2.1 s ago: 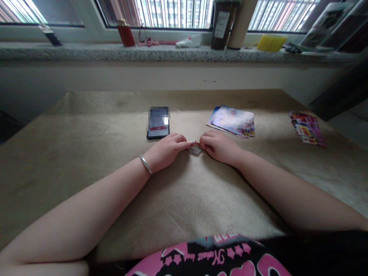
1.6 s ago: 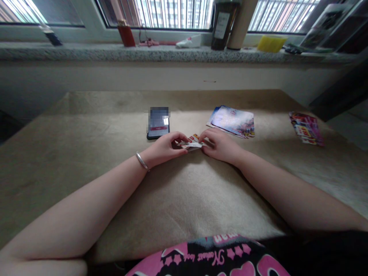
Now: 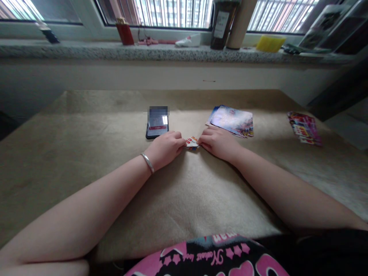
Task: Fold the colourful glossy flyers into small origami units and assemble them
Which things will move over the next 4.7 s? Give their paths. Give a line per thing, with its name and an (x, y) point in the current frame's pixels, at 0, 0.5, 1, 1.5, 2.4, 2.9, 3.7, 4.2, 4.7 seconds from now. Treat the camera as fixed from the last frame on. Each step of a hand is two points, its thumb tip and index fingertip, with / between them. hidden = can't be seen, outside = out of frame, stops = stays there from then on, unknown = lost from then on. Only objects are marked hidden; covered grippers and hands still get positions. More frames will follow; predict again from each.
red and white folded flyer: (193, 143) (192, 143) (193, 144) (196, 147) (194, 153) (195, 150) (197, 148) (195, 147) (192, 147)
left hand: (182, 146)/(182, 149) (181, 148)/(182, 148) (181, 148)/(183, 149) (182, 148)/(187, 149) (185, 149)/(196, 145) (190, 151)/(194, 145) (191, 154)/(195, 154) (187, 152)/(193, 150) (182, 149)/(189, 135)
right hand: (200, 143)/(199, 146) (201, 144)/(198, 147) (206, 144)/(203, 147) (207, 142)/(203, 144) (197, 150)/(191, 146) (198, 146)/(192, 141) (199, 142)/(194, 136) (195, 147)/(197, 142) (202, 146)/(198, 145)

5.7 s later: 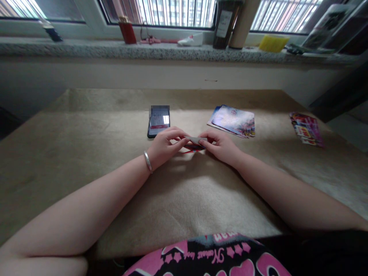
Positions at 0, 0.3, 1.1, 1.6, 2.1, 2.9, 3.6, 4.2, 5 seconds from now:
red and white folded flyer: (194, 144) (194, 146) (193, 142) (198, 139) (199, 139) (200, 140) (200, 139) (199, 136) (195, 139)
left hand: (191, 140)/(190, 140) (190, 138)/(190, 140) (191, 143)/(192, 141) (190, 148)/(195, 145) (191, 152)/(200, 148) (190, 156)/(202, 150) (188, 152)/(198, 151) (189, 148)/(195, 145) (190, 143)/(191, 143)
right hand: (199, 142)/(196, 143) (201, 141)/(195, 144) (200, 143)/(200, 142) (201, 140)/(199, 140) (198, 138)/(202, 135) (198, 127)/(204, 131) (204, 138)/(203, 134) (203, 142)/(205, 138) (199, 143)/(198, 143)

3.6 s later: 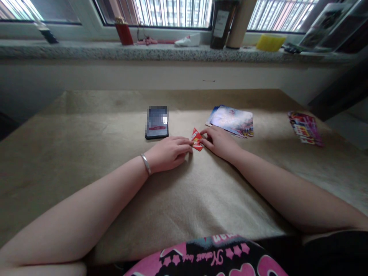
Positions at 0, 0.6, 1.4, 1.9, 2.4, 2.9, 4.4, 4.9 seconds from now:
red and white folded flyer: (197, 140) (196, 138) (192, 141) (193, 143) (193, 145) stops
left hand: (185, 155)/(194, 153) (185, 151)/(191, 147) (186, 144)/(188, 144) (185, 146)/(192, 146) (184, 149)/(191, 146) (181, 150)/(190, 147) (187, 151)/(194, 150) (186, 155)/(194, 152)
right hand: (201, 140)/(200, 135) (200, 144)/(202, 140) (196, 144)/(195, 144) (199, 145)/(193, 146) (201, 146)/(193, 147) (205, 146)/(198, 148) (199, 150)/(194, 148) (198, 152)/(197, 151)

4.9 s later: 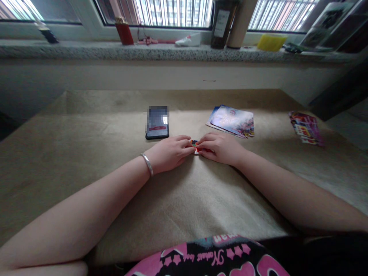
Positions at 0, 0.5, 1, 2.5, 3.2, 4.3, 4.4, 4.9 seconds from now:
left hand: (187, 155)/(195, 152) (186, 156)/(199, 155) (186, 151)/(193, 148) (188, 144)/(191, 139) (189, 150)/(193, 149) (187, 151)/(191, 152) (187, 150)/(190, 151) (190, 147)/(190, 146)
right hand: (199, 152)/(198, 151) (200, 154)/(199, 151) (201, 154)/(200, 151) (199, 148)/(197, 146) (203, 148)/(200, 150) (203, 144)/(200, 147) (202, 145)/(200, 147) (197, 145)/(200, 144)

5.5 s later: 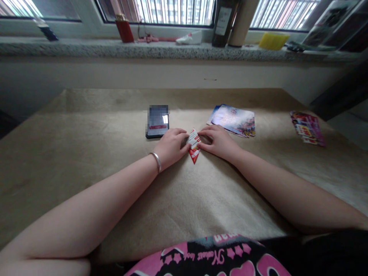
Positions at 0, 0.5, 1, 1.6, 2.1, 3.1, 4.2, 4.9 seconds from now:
left hand: (190, 145)/(190, 138) (188, 144)/(188, 140) (187, 143)/(190, 143) (190, 145)/(194, 146) (189, 146)/(192, 147) (184, 148)/(189, 148) (191, 152)/(197, 147) (190, 149)/(193, 144)
right hand: (198, 144)/(197, 136) (199, 144)/(199, 140) (199, 144)/(197, 144) (201, 144)/(196, 146) (201, 145)/(196, 147) (206, 146)/(203, 148) (203, 147)/(199, 146) (202, 148)/(199, 148)

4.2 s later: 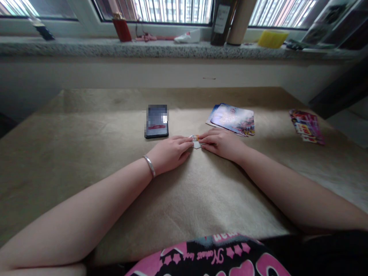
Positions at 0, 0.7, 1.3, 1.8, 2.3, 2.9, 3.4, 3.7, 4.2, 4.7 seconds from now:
left hand: (191, 152)/(196, 146) (189, 148)/(192, 143) (192, 148)/(188, 145) (191, 147)/(189, 144) (189, 150)/(187, 149) (188, 151)/(195, 145) stops

